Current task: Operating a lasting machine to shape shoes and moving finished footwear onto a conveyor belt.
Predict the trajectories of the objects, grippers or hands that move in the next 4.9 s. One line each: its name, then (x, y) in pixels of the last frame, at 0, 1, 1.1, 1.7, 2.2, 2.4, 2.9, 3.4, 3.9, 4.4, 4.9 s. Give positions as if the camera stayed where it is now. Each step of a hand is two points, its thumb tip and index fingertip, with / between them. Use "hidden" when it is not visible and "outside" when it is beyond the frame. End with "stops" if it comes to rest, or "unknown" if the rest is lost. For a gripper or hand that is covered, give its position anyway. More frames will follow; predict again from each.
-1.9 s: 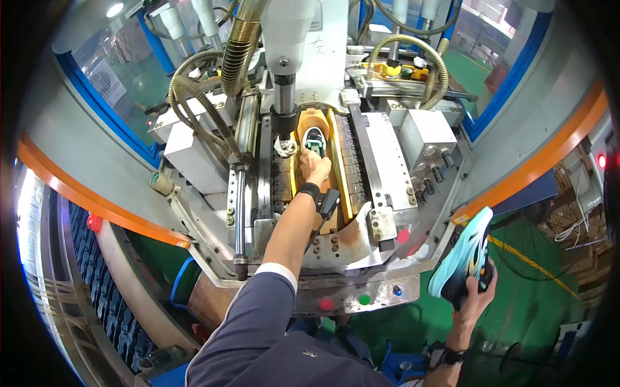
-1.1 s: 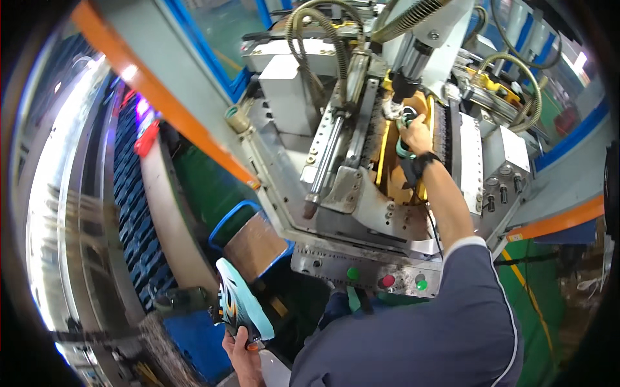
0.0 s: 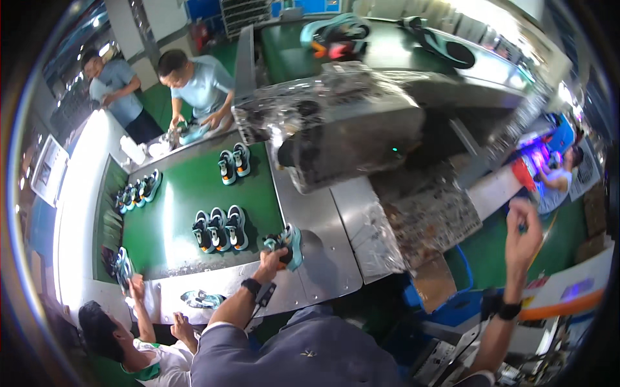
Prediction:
black and turquoise sneaker: (287, 247) (221, 243) (254, 218) hidden hidden hidden hidden hidden (242, 225) stops
black and turquoise sneaker: (335, 36) (342, 33) (402, 16) (503, 325) outside outside outside outside outside hidden hidden
black and turquoise sneaker: hidden hidden hidden hidden outside outside outside (488, 369) (417, 386) (306, 295) (254, 197)
left hand: (283, 251)/(284, 249) (253, 235)/(247, 228) (262, 222)/(250, 213) (467, 342)/(482, 327) outside outside outside (454, 360)/(459, 345) (383, 368)/(383, 357) (299, 291)/(298, 289) (264, 207)/(264, 210)
right hand: (511, 210)/(513, 202) (326, 5)/outside outside (494, 335)/(536, 336) outside outside unknown

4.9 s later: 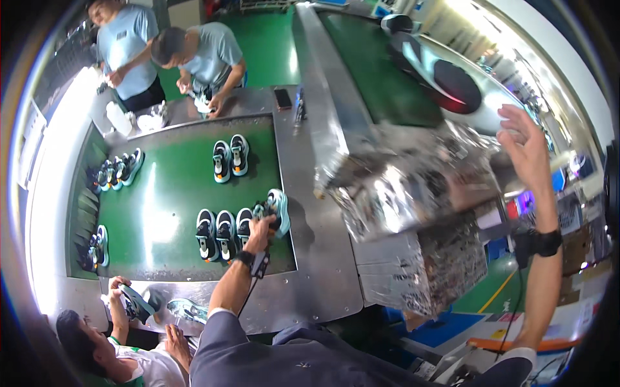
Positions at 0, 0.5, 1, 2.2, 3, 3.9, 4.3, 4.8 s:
black and turquoise sneaker: (274, 213) (257, 153) (293, 216) stops
black and turquoise sneaker: (438, 75) (437, 70) (470, 71) outside outside outside hidden hidden
black and turquoise sneaker: hidden hidden hidden outside outside (400, 380) (308, 302) (272, 176)
left hand: (274, 216)/(272, 218) (262, 161)/(246, 157) (335, 272)/(338, 268) outside outside (384, 379)/(381, 372) (302, 302)/(302, 297) (273, 177)/(271, 177)
right hand: (500, 132)/(505, 107) (474, 97)/(477, 76) (476, 105)/(488, 61) outside outside (406, 383)/(406, 381) (474, 347)/(476, 345) (470, 67)/(460, 41)

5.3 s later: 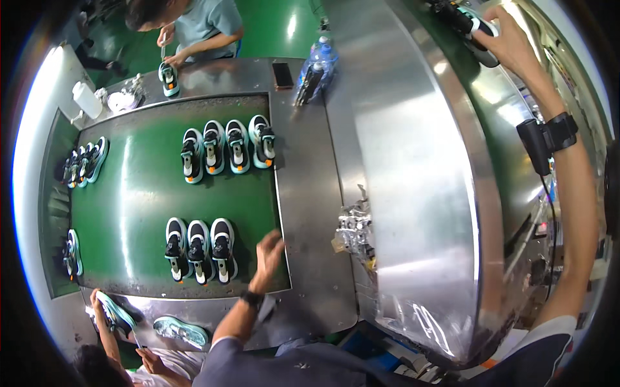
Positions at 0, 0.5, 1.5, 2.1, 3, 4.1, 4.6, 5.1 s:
black and turquoise sneaker: (467, 31) (591, 172) outside outside outside outside outside hidden
black and turquoise sneaker: hidden hidden outside outside outside outside outside (324, 361)
left hand: (285, 242)/(279, 232) (379, 337)/(377, 343) outside outside outside/(422, 386) outside outside (302, 343)/(302, 336)

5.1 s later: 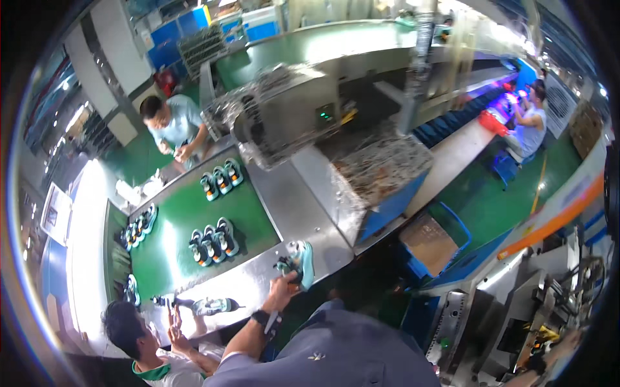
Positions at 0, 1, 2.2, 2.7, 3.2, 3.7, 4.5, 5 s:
black and turquoise sneaker: (297, 264) (197, 184) hidden hidden hidden hidden hidden hidden
black and turquoise sneaker: hidden hidden (449, 39) (449, 39) (449, 39) (449, 39) (449, 39) (349, 31)
left hand: (295, 273)/(297, 270) (205, 203)/(202, 202) (421, 167)/(444, 163) (485, 186)/(495, 165) (499, 206)/(512, 166) (495, 271)/(518, 185) (376, 175)/(380, 167) (382, 185)/(367, 192)
right hand: (569, 319)/(572, 315) (471, 169)/(477, 168) (407, 147)/(410, 157) (404, 144)/(409, 153) (406, 143)/(411, 154) (406, 145)/(411, 153) (415, 149)/(421, 151) (360, 26)/(363, 23)

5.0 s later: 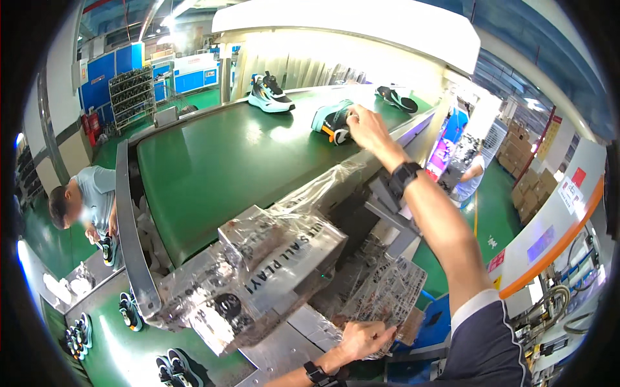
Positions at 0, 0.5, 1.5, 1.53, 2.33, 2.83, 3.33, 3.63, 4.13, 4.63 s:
black and turquoise sneaker: hidden hidden (546, 362) (546, 362) (521, 368) (524, 372) (472, 365) outside outside (246, 378)
black and turquoise sneaker: (335, 121) (323, 128) (504, 350) (506, 354) hidden (516, 377) (523, 369) stops
left hand: (393, 329)/(376, 337) (392, 332)/(375, 337) (471, 340)/(475, 342) (476, 343)/(480, 345) (508, 378)/(510, 362) (502, 377)/(499, 374) (444, 380)/(438, 370) outside outside (248, 386)/(228, 382)
right hand: (352, 115)/(352, 110) (340, 114)/(348, 105) (519, 314)/(508, 312) (522, 327)/(514, 323) unknown

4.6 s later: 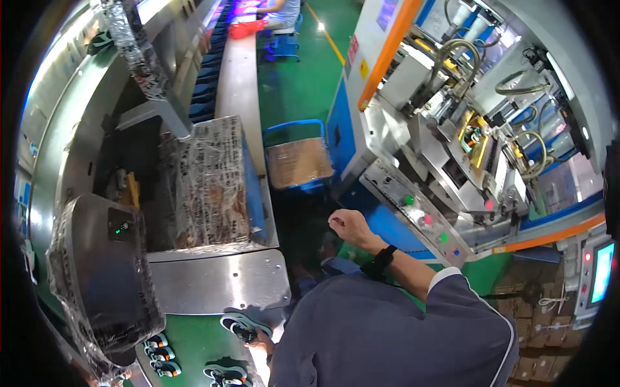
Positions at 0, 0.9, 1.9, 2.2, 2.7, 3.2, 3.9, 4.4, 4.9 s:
black and turquoise sneaker: (245, 327) (262, 323) (232, 328) (175, 326) (145, 327) hidden hidden hidden hidden
black and turquoise sneaker: hidden hidden hidden hidden hidden hidden (512, 153) (465, 143) (475, 147)
black and turquoise sneaker: hidden hidden hidden hidden hidden hidden (468, 174) (507, 214) (483, 160)
left hand: (257, 330)/(246, 342) (274, 319)/(263, 328) (241, 325)/(236, 326) (179, 324)/(180, 324) (179, 313)/(176, 318) (240, 288)/(252, 276) (463, 177)/(455, 161) (463, 153)/(450, 140) (460, 155)/(456, 156)
right hand: (332, 220)/(332, 219) (531, 325)/(512, 322) unknown

